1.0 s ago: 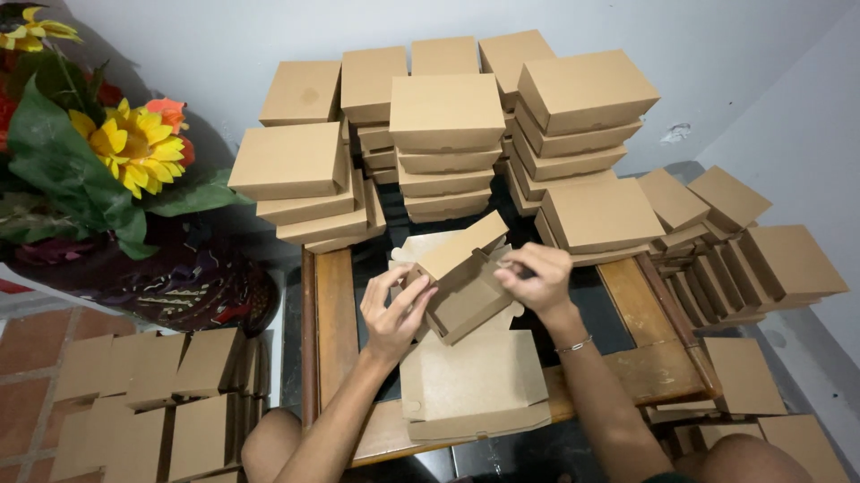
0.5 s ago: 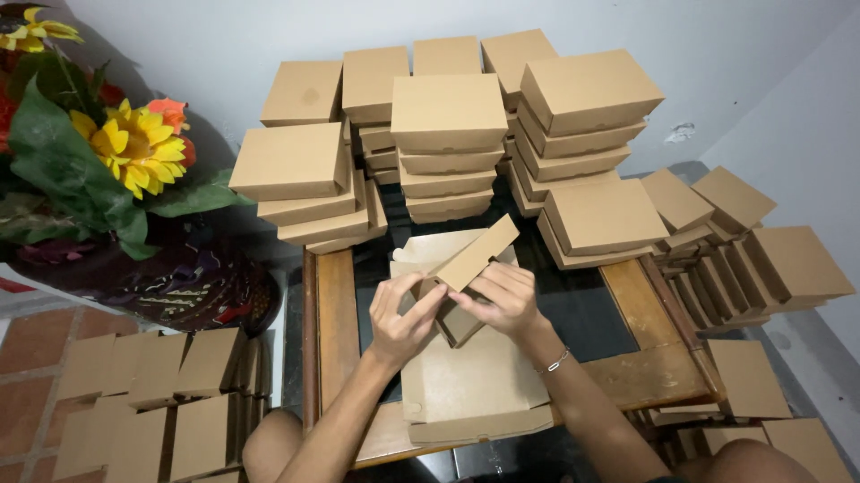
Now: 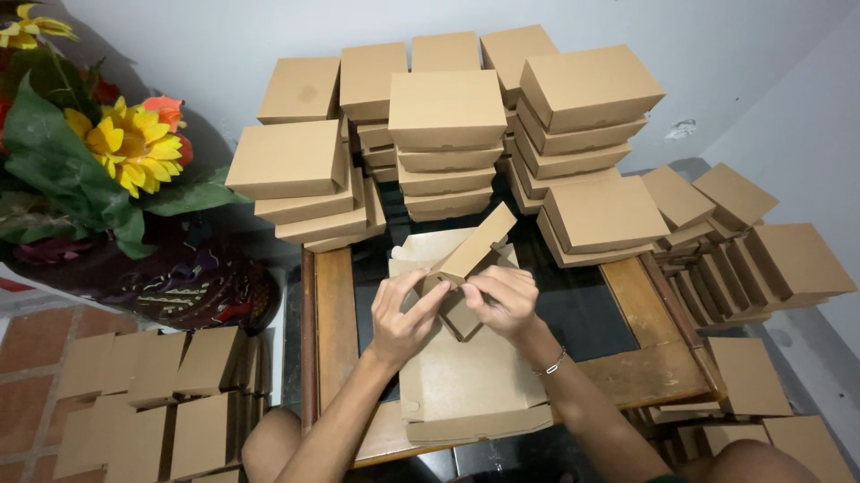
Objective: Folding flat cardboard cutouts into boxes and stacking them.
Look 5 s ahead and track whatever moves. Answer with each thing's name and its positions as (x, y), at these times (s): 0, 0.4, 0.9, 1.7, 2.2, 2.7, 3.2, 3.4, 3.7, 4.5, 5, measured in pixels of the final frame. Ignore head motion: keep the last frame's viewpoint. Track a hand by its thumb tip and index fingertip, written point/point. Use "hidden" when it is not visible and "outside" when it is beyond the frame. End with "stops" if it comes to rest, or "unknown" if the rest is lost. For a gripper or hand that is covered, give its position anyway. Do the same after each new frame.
partly folded brown cardboard box: (466, 272) (468, 271) (476, 273) (476, 271) (474, 265) (474, 267) (477, 262) (472, 262) (469, 266) (423, 275) (415, 273)
left hand: (440, 293)/(448, 286) (440, 293)/(452, 286) (444, 296)/(459, 288) (435, 298)/(459, 288) (433, 294)/(453, 284) (442, 296)/(455, 287) (443, 294)/(426, 281) (444, 295)/(428, 280) (436, 296)/(426, 278) (427, 310)/(427, 298) (447, 322)/(445, 340)
right hand: (463, 281)/(465, 294) (468, 282)/(470, 293) (467, 281)/(473, 290) (481, 278)/(480, 285) (469, 276)/(474, 283) (477, 276)/(479, 291) (448, 288)/(454, 281) (451, 285)/(455, 273) (442, 289)/(443, 290) (459, 314)/(448, 323) (458, 322)/(469, 325)

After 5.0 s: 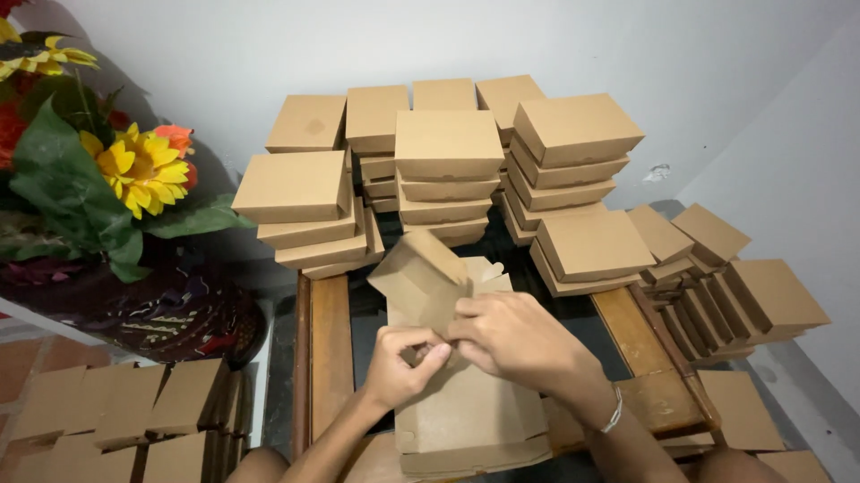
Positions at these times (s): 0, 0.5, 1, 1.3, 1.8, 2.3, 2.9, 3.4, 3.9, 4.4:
partly folded brown cardboard box: (419, 295) (397, 318) (397, 349) (403, 351) (443, 323) (429, 321) (422, 325) stops
left hand: (450, 345)/(447, 363) (436, 344)/(426, 376) (441, 334)/(453, 340) (464, 335)/(470, 352) (485, 299)/(484, 290) (474, 305)/(478, 296) (468, 304)/(473, 295) (471, 304)/(476, 295) (471, 304)/(476, 297) (480, 306)/(474, 296)
right hand: (462, 344)/(472, 347) (451, 341)/(461, 338) (451, 359)/(440, 340) (467, 346)/(457, 335) (499, 290)/(492, 284) (479, 294)/(477, 292) (476, 287)/(473, 291) stops

